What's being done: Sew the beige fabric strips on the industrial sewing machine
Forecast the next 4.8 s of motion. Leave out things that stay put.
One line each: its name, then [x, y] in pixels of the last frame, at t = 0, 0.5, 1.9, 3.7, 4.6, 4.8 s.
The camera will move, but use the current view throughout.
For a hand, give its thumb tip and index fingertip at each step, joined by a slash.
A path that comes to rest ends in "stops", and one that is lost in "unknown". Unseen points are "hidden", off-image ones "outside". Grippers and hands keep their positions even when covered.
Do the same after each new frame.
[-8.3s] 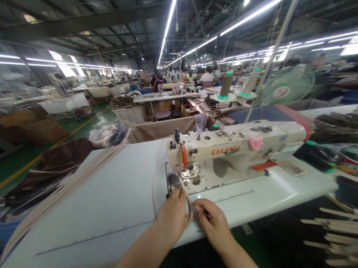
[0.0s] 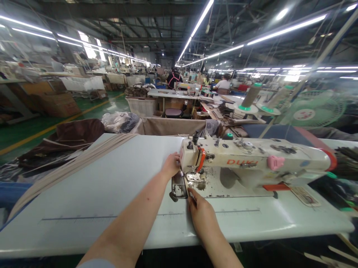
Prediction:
beige fabric strip: [179, 151] [174, 147] [157, 164] hidden hidden hidden
beige fabric strip: [187, 188] [189, 190] [186, 185] [187, 186] [190, 208] [193, 218]
dark thread snips: [192, 198] [199, 202] hidden hidden [192, 214] [209, 217]
left hand: [183, 164]/[185, 160] [174, 158]/[171, 162] [135, 193]/[138, 196] outside [180, 199]/[189, 190] [186, 203]/[190, 191]
right hand: [191, 197]/[187, 188] [194, 197]/[192, 194] [190, 203]/[187, 190] [191, 209]/[188, 192] [191, 212]/[190, 199] [201, 208]/[198, 200]

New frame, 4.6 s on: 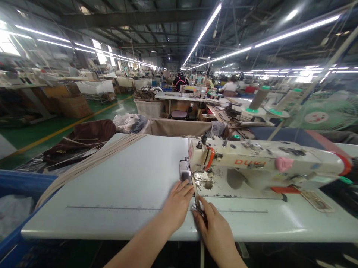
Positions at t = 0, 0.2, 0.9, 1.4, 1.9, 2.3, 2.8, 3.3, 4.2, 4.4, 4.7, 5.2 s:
beige fabric strip: [197, 206] [201, 215] [197, 202] [193, 185] [189, 157] [189, 152] [188, 145] [188, 141] [180, 143] [179, 147] [179, 156] [175, 164]
dark thread snips: [200, 211] [217, 215] [238, 208] [236, 208] [236, 210] [235, 210] [234, 211] [233, 212] [231, 211] [231, 211] [230, 210] [243, 207]
left hand: [188, 197]/[196, 189] [194, 200]/[197, 189] [192, 199]/[196, 188] [195, 202]/[195, 187] [194, 196]/[194, 183] [192, 189]/[194, 179] [188, 173]/[193, 170] [191, 169]/[196, 167] [186, 178]/[187, 179] [188, 182]/[188, 184] [191, 188]/[192, 189] unknown
right hand: [199, 209]/[198, 197] [209, 206]/[205, 199] [229, 200]/[227, 198] [228, 201]/[226, 199] [228, 201]/[225, 199] [227, 201]/[225, 199] [227, 203]/[224, 199] [226, 204]/[223, 200] [226, 206]/[221, 200] [225, 205]/[221, 200] [226, 205]/[222, 201] [236, 197]/[230, 193]

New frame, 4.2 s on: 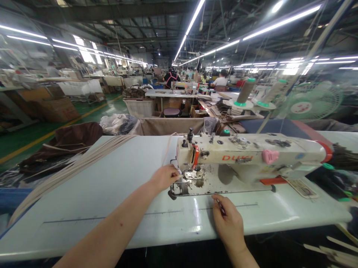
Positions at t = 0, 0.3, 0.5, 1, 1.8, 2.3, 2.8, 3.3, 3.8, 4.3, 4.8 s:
beige fabric strip: [169, 141] [168, 146] [168, 156] [164, 164] [156, 181] [152, 187] [150, 193] [168, 225] [169, 226] [179, 241] [192, 241]
dark thread snips: [221, 208] [221, 207] [221, 207] [233, 202] [202, 251] [199, 250] [196, 249] [194, 248] [194, 228] hidden hidden
dark grey cloth piece: [225, 174] [225, 174] [225, 174] [225, 174] [201, 215] [244, 209] [230, 203] [189, 219] [192, 207] [223, 173] [223, 172]
left hand: [177, 177]/[178, 178] [179, 181]/[179, 183] [182, 187]/[183, 188] unknown
right hand: [216, 202]/[212, 197] [216, 202]/[212, 197] [216, 202]/[212, 198] [225, 193]/[220, 189] [210, 239]/[200, 213] [236, 224]/[237, 205] [228, 218]/[225, 202] [194, 234]/[189, 213] [194, 221]/[189, 202] [220, 179]/[218, 171] [253, 201]/[249, 198]

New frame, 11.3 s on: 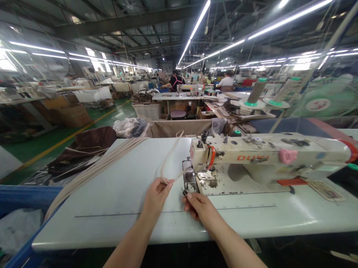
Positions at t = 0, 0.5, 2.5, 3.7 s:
beige fabric strip: [169, 153] [165, 161] hidden hidden
beige fabric strip: [199, 185] [199, 185] [197, 184] [201, 193]
dark thread snips: [187, 196] [176, 193] hidden [212, 209]
left hand: [173, 183]/[169, 183] [164, 199]/[162, 200] [32, 212]/[33, 222] [199, 199]/[201, 187]
right hand: [187, 190]/[183, 201] [176, 186]/[176, 199] [203, 202]/[200, 186] [208, 203]/[204, 196]

